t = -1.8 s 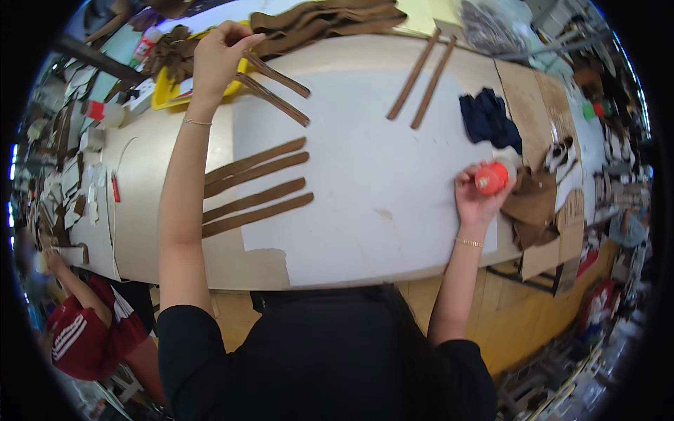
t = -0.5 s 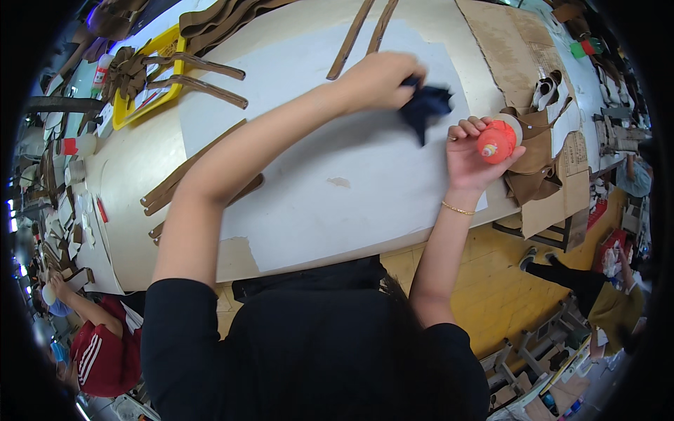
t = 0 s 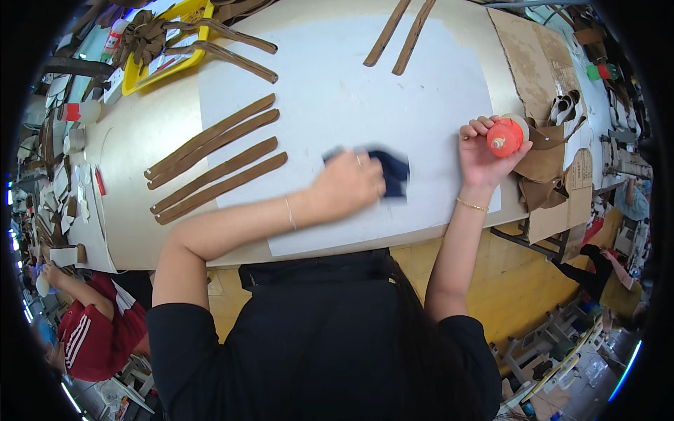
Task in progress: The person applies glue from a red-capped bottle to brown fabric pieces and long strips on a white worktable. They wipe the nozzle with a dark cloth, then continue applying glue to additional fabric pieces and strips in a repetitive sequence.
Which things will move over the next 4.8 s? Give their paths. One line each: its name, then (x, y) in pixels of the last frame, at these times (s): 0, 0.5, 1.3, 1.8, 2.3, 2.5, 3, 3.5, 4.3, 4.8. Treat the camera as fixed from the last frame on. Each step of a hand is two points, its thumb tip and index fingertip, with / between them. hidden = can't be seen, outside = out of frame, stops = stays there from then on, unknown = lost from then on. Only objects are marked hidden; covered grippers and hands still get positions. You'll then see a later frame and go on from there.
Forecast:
glue bottle with red top: (508, 136) (506, 134) (487, 128) (592, 180) (589, 155) (590, 163) (588, 187) (585, 178) hidden (613, 249)
dark navy cloth: (381, 172) (375, 133) (115, 142) (130, 139) (130, 135) (129, 135) (128, 133) (126, 128) (114, 152) (114, 152)
wide brown fabric loop: (542, 163) (542, 163) (542, 163) (542, 163) (542, 163) (542, 163) (542, 163) (546, 158) hidden (476, 295)
left hand: (373, 191)/(367, 189) (380, 177)/(374, 172) (83, 150)/(91, 149) (118, 132)/(108, 134) (119, 133)/(125, 147) (120, 127)/(131, 146) (118, 129)/(131, 143) (133, 122)/(145, 138) unknown
right hand: (535, 147)/(498, 120) (534, 145)/(496, 118) (510, 133)/(475, 114) (605, 193)/(591, 163) (604, 155)/(587, 144) (604, 164)/(586, 149) (602, 194)/(580, 169) (602, 189)/(583, 165) unknown

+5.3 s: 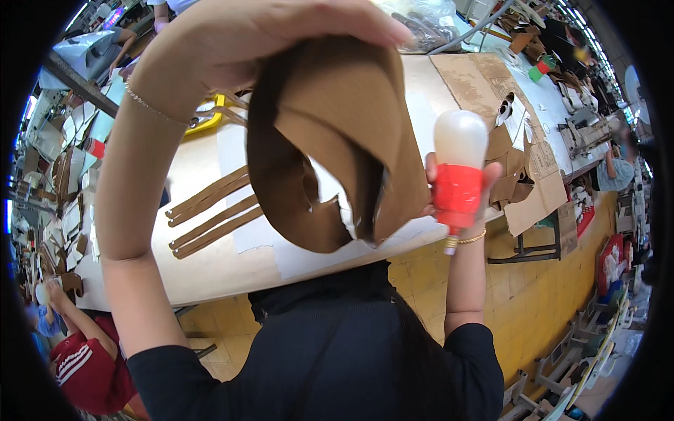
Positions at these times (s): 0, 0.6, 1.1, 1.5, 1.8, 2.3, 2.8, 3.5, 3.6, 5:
glue bottle with red top: (459, 177) (430, 168) (430, 167) (432, 171) (425, 171) (474, 132) (482, 92) (423, 48) (423, 48) (409, 39)
wide brown fabric loop: (342, 142) (365, 185) (368, 188) (366, 180) (362, 199) (335, 170) (333, 174) (341, 184) (341, 184) (336, 170)
left hand: (393, 42)/(385, 43) (337, 140)/(330, 140) (343, 174)/(354, 186) (357, 170)/(352, 171) (337, 169)/(363, 162) (353, 186)/(344, 143) (342, 178)/(344, 140) (346, 206)/(346, 143) (347, 207)/(346, 143) (344, 188)/(343, 137)
right hand: (507, 161)/(440, 147) (450, 151)/(420, 159) (451, 149)/(415, 162) (459, 151)/(414, 166) (448, 151)/(409, 168) (506, 125)/(456, 125) (528, 96)/(464, 75) (472, 61)/(422, 23) (472, 61)/(423, 24) (456, 31)/(410, 12)

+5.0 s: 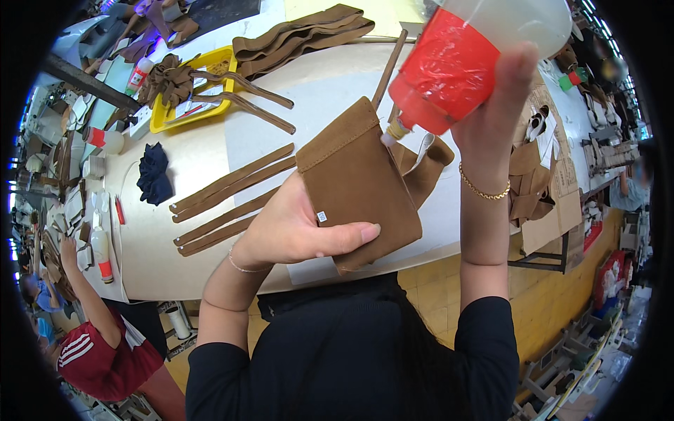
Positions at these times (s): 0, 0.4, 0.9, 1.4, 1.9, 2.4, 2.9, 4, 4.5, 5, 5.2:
glue bottle with red top: (469, 51) (468, 83) (471, 92) (517, 103) (487, 57) (419, 38) (447, 85) (493, 135) (536, 103) (479, 89) (475, 94)
wide brown fabric loop: (358, 184) (350, 178) (347, 176) (336, 176) (349, 171) (339, 185) (331, 179) (345, 182) (354, 173) (340, 183) (339, 181)
left hand: (375, 234)/(376, 163) (370, 226)/(371, 163) (368, 220)/(366, 152) (324, 150)/(339, 130) (372, 192)/(372, 158) (368, 214)/(362, 165) (357, 204)/(355, 162) (332, 158)/(346, 144) (337, 180)/(362, 146) (332, 197)/(342, 175) (324, 196)/(340, 180)
right hand: (537, 64)/(468, 13) (544, 99)/(478, 31) (569, 142)/(488, 38) (579, 109)/(476, 76) (547, 65)/(472, 16) (477, 34)/(407, 6) (490, 90)/(420, 42) (530, 180)/(478, 78) (597, 133)/(506, 63) (493, 144)/(442, 51) (479, 160)/(432, 60)

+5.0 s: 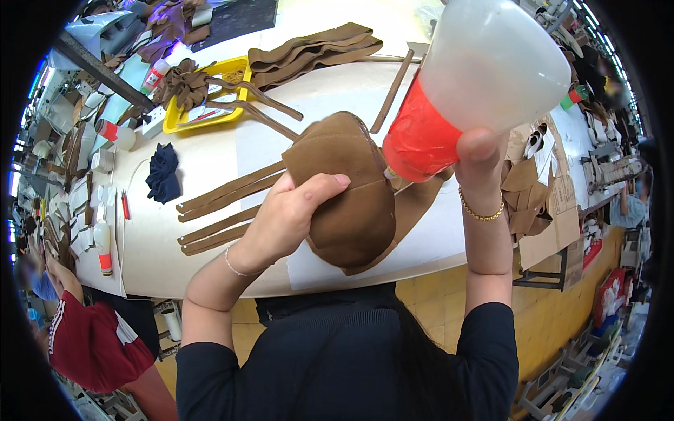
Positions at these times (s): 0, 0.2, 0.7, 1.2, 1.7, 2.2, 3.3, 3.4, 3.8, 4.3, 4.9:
glue bottle with red top: (463, 100) (460, 104) (479, 135) (448, 137) (436, 142) (466, 70) (453, 57) (454, 65) (474, 106) (489, 133) (499, 54)
wide brown fabric loop: (343, 187) (342, 186) (340, 180) (327, 154) (327, 143) (319, 157) (321, 166) (320, 165) (320, 164) (326, 161) (339, 147)
left hand: (335, 200)/(345, 181) (328, 199)/(344, 185) (326, 184)/(336, 164) (274, 97)/(323, 95) (304, 112)/(328, 103) (345, 196)/(340, 137) (350, 218)/(339, 148) (351, 217)/(339, 147) (352, 212)/(342, 144) (350, 194)/(342, 136) (356, 206)/(341, 113)
right hand: (472, 143)/(435, 69) (460, 156)/(426, 77) (481, 186)/(455, 84) (498, 104)/(419, 132) (479, 104)/(402, 146) (517, 68)/(442, 48) (521, 63)/(474, 8) (520, 73)/(466, 14) (547, 151)/(465, 62) (557, 150)/(452, 96) (571, 87)/(508, 12)

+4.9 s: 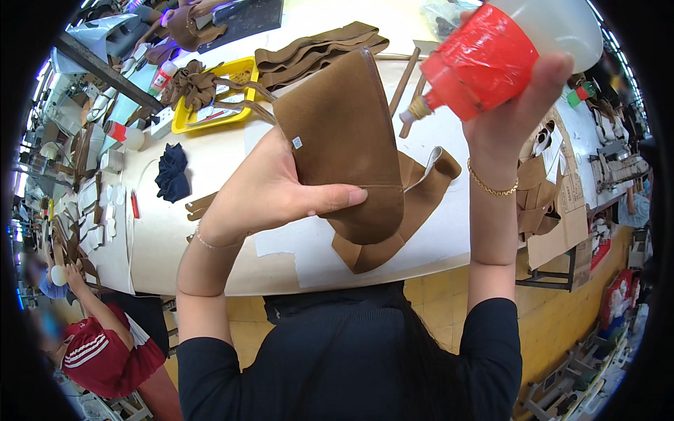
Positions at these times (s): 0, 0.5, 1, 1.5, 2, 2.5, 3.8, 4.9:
glue bottle with red top: (503, 51) (470, 41) (473, 82) (490, 100) (396, 144) (382, 128) (459, 31) (423, 46)
wide brown fabric loop: (345, 145) (345, 152) (340, 151) (341, 153) (228, 97) (152, 158) (363, 84) (362, 104)
left hand: (362, 204)/(347, 111) (363, 206)/(359, 130) (360, 201)/(355, 128) (359, 191)/(352, 117) (127, 35)/(214, 6) unknown
right hand: (576, 83)/(511, 8) (520, 45)/outside (566, 142)/(488, 26) (542, 130)/(474, 48) (431, 113)/(364, 133) (419, 103)/(356, 125) (484, 24)/(448, 22) (438, 33)/(413, 44)

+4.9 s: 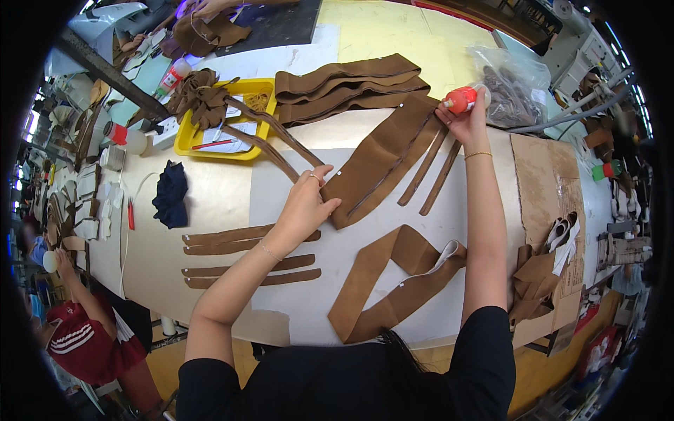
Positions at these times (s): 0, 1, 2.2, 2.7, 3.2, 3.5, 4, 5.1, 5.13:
glue bottle with red top: (464, 99) (506, 167) (449, 213) (480, 230) (458, 225) (425, 207) (422, 196) (432, 216) (431, 216)
wide brown fabric loop: (385, 158) (374, 169) stops
narrow brown fabric strip: (268, 149) (268, 149) (273, 172) (265, 203) (256, 198) (237, 156) (212, 88) (248, 159) (249, 159)
left hand: (334, 200)/(330, 167) (338, 276)/(335, 266) (299, 218)/(306, 197) (304, 241)/(299, 219) (294, 227)/(291, 212) (251, 163)/(237, 146) (155, 54)/(158, 49) (286, 193)/(286, 187) (287, 195)/(288, 188)
right hand: (484, 89)/(454, 93) (530, 159)/(489, 162) (480, 198)/(432, 214) (510, 217)/(465, 227) (491, 207)/(438, 221) (462, 186)/(402, 207) (460, 176)/(398, 196) (462, 199)/(411, 215) (464, 200)/(413, 215)

